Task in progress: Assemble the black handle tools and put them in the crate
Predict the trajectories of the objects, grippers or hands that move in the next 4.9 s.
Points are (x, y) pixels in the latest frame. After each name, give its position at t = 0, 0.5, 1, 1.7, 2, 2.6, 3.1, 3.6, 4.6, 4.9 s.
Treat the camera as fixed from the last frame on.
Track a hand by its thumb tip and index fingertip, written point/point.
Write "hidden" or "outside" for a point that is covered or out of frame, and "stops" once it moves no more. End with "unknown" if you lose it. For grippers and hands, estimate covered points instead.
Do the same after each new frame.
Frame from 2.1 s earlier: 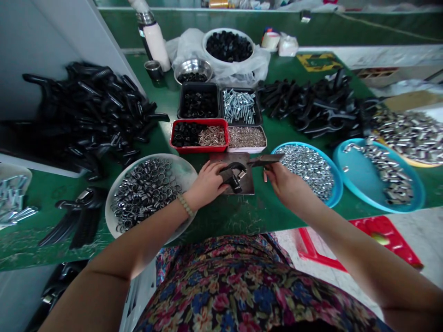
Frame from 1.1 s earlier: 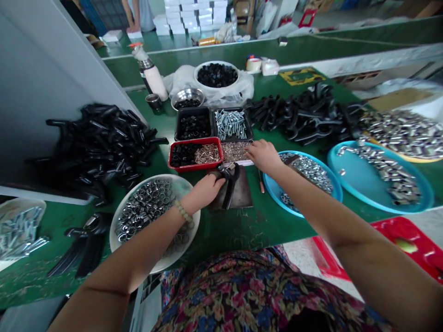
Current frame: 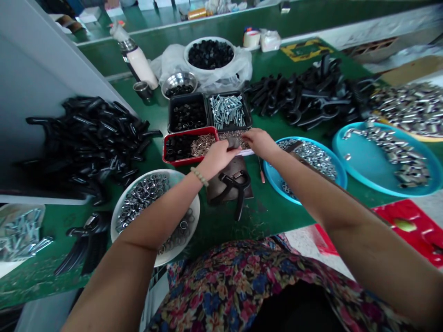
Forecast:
wooden-handled hammer: (296, 152) (296, 152) (296, 152) (301, 163) (276, 166) (237, 169) (233, 179) (268, 172) (269, 177) (261, 181)
left hand: (241, 149)/(239, 150) (231, 174)/(231, 172) (230, 181)/(226, 182) (229, 189)/(227, 191) (230, 195)/(231, 183) (228, 193)/(229, 189) (222, 143)/(220, 143) (233, 133)/(231, 135) (233, 189)/(232, 187) (227, 201)/(225, 184)
right hand: (245, 141)/(241, 142) (240, 168)/(240, 170) (238, 171)/(237, 173) (299, 170)/(303, 160) (279, 179)/(276, 164) (254, 184)/(248, 166) (252, 196)/(244, 178) (271, 184)/(269, 166) (269, 189)/(268, 172) (263, 196)/(259, 174)

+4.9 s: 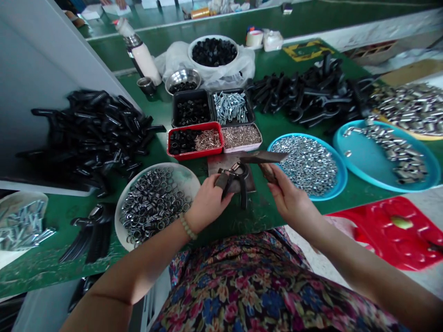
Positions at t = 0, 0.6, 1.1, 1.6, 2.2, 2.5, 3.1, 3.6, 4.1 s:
wooden-handled hammer: (267, 169) (284, 159) (319, 183) stops
black plier-style handle tool: (236, 180) (232, 178) (234, 176) (244, 174) (243, 172) (224, 182) (77, 236) (80, 230) (80, 230)
silver bolt: hidden hidden hidden hidden hidden hidden hidden (235, 117) (250, 159)
left hand: (231, 194)/(229, 177) (199, 164)/(198, 160) (192, 143)/(195, 143) (224, 169)/(222, 166) (216, 173)/(210, 162) (228, 195)/(228, 190) (74, 240)/(73, 248) (100, 184)/(91, 182) (193, 119)/(196, 115)
right hand: (268, 187)/(263, 166) (286, 174)/(287, 157) (240, 186)/(249, 187) (261, 175)/(258, 185) (254, 179)/(251, 176) (231, 193)/(223, 181) (228, 106)/(235, 113) (233, 119)/(233, 119) (252, 162)/(249, 159)

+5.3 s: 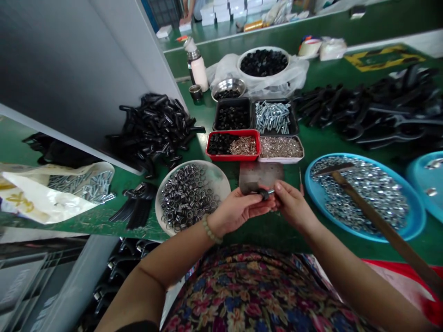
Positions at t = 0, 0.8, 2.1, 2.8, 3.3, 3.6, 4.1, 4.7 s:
silver bolt: (271, 192) (252, 194) (374, 193) (372, 194) (346, 203) (308, 194) (296, 198) (285, 198)
small black knob: (264, 195) hidden (377, 208) (375, 208) (351, 214) (313, 206) (306, 205) (291, 204)
small silver nut: hidden hidden hidden hidden (330, 179) (303, 182) (289, 195) (283, 191)
left hand: (262, 194)/(266, 189) (240, 179)/(236, 177) (347, 207)/(338, 207) (355, 213)/(344, 216) (335, 186)/(332, 185) (304, 180)/(298, 179) (288, 195)/(288, 193) (283, 193)/(298, 187)
right hand: (273, 185)/(271, 195) (265, 210)/(254, 205) (380, 215)/(381, 201) (378, 214)/(379, 202) (356, 218)/(352, 206) (316, 210)/(310, 199) (306, 207)/(299, 200) (295, 203)/(289, 197)

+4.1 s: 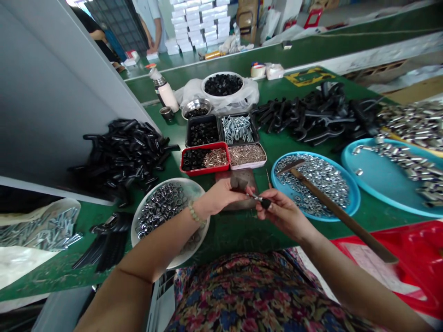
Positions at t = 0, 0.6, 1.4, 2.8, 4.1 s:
black lever handle: hidden hidden (132, 156) (238, 204) (234, 190)
silver bolt: (258, 198) (252, 199) (243, 194) (250, 215) hidden
small black knob: (266, 203) (257, 204) (249, 202) (256, 219) (238, 198)
small silver nut: (253, 196) (248, 194) (241, 190) hidden hidden
left hand: (251, 197)/(252, 195) (243, 197)/(255, 189) (139, 152)/(129, 143) (250, 214)/(246, 198) (236, 200)/(240, 189)
right hand: (266, 205)/(260, 200) (259, 203)/(255, 198) (253, 206)/(246, 199) (258, 219)/(252, 215) (214, 155)/(214, 156)

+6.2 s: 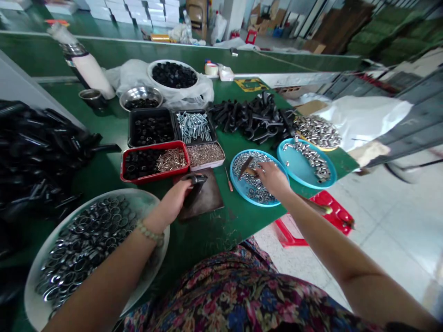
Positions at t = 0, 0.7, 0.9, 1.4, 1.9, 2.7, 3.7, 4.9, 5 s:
wooden-handled hammer: (253, 172) (270, 185) stops
black lever handle: (195, 186) (195, 187) (192, 192) (191, 187) (208, 190) (199, 214) (189, 214) (189, 206) (189, 206)
black handle with curved jaw: hidden hidden hidden hidden hidden (224, 196) (209, 203) (187, 190) (187, 190)
small black knob: (203, 192) (205, 181) (204, 183) hidden hidden hidden hidden (203, 209) (203, 209)
shiny metal sleeve: hidden (231, 169) (213, 175) (200, 182) (202, 172) (200, 183) (191, 187) (204, 193) (204, 193)
left hand: (192, 181)/(202, 181) (206, 183)/(190, 169) (201, 179)/(190, 173) (205, 189)/(190, 167) (211, 178)/(211, 176) (205, 187)/(204, 191) (195, 196)/(191, 192) (158, 153)/(160, 148) (159, 155)/(162, 154)
right hand: (260, 166)/(262, 164) (235, 170)/(235, 167) (215, 179)/(214, 173) (203, 182)/(203, 180) (236, 141)/(227, 139) (218, 168)/(214, 182) (200, 165)/(194, 180) (198, 171)/(195, 169) (205, 175)/(204, 175)

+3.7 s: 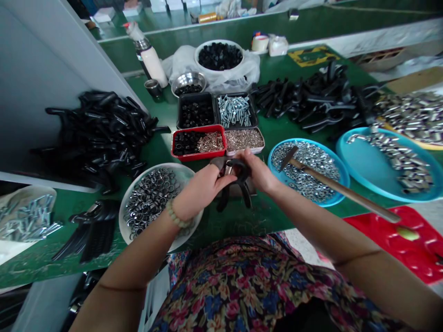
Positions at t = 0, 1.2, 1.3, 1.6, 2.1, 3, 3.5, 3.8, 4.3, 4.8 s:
wooden-handled hammer: (331, 184) (331, 184) (331, 184) (331, 184) (331, 184) (278, 164) (234, 166) (291, 154) (306, 151) (306, 151)
black lever handle: (225, 191) (224, 185) (224, 185) (224, 185) (224, 185) (232, 184) (230, 182) (229, 183) (224, 182) (224, 184)
black handle with curved jaw: (244, 184) (224, 170) (224, 170) (224, 170) (224, 170) (233, 169) (225, 173) (222, 171) (239, 184) (239, 184)
shiny metal sleeve: (228, 168) (239, 175) (239, 175) (239, 175) (239, 175) (240, 175) (239, 175) (238, 176) (231, 166) (230, 167)
left hand: (232, 175)/(228, 172) (200, 134)/(203, 130) (201, 136)/(203, 135) (205, 138)/(205, 139) (210, 136)/(212, 136) (231, 179)/(229, 177) (227, 186)/(225, 166) (224, 187)/(232, 177) (229, 173)/(221, 175) (236, 130)/(237, 132)
right hand: (240, 146)/(232, 161) (236, 154)/(233, 151) (243, 158)/(241, 159) (244, 165)/(248, 170) (241, 173)/(243, 174) (276, 170)/(274, 168) (243, 172)/(242, 173) (289, 162)/(292, 157) (243, 136)/(244, 137) (244, 136)/(242, 135)

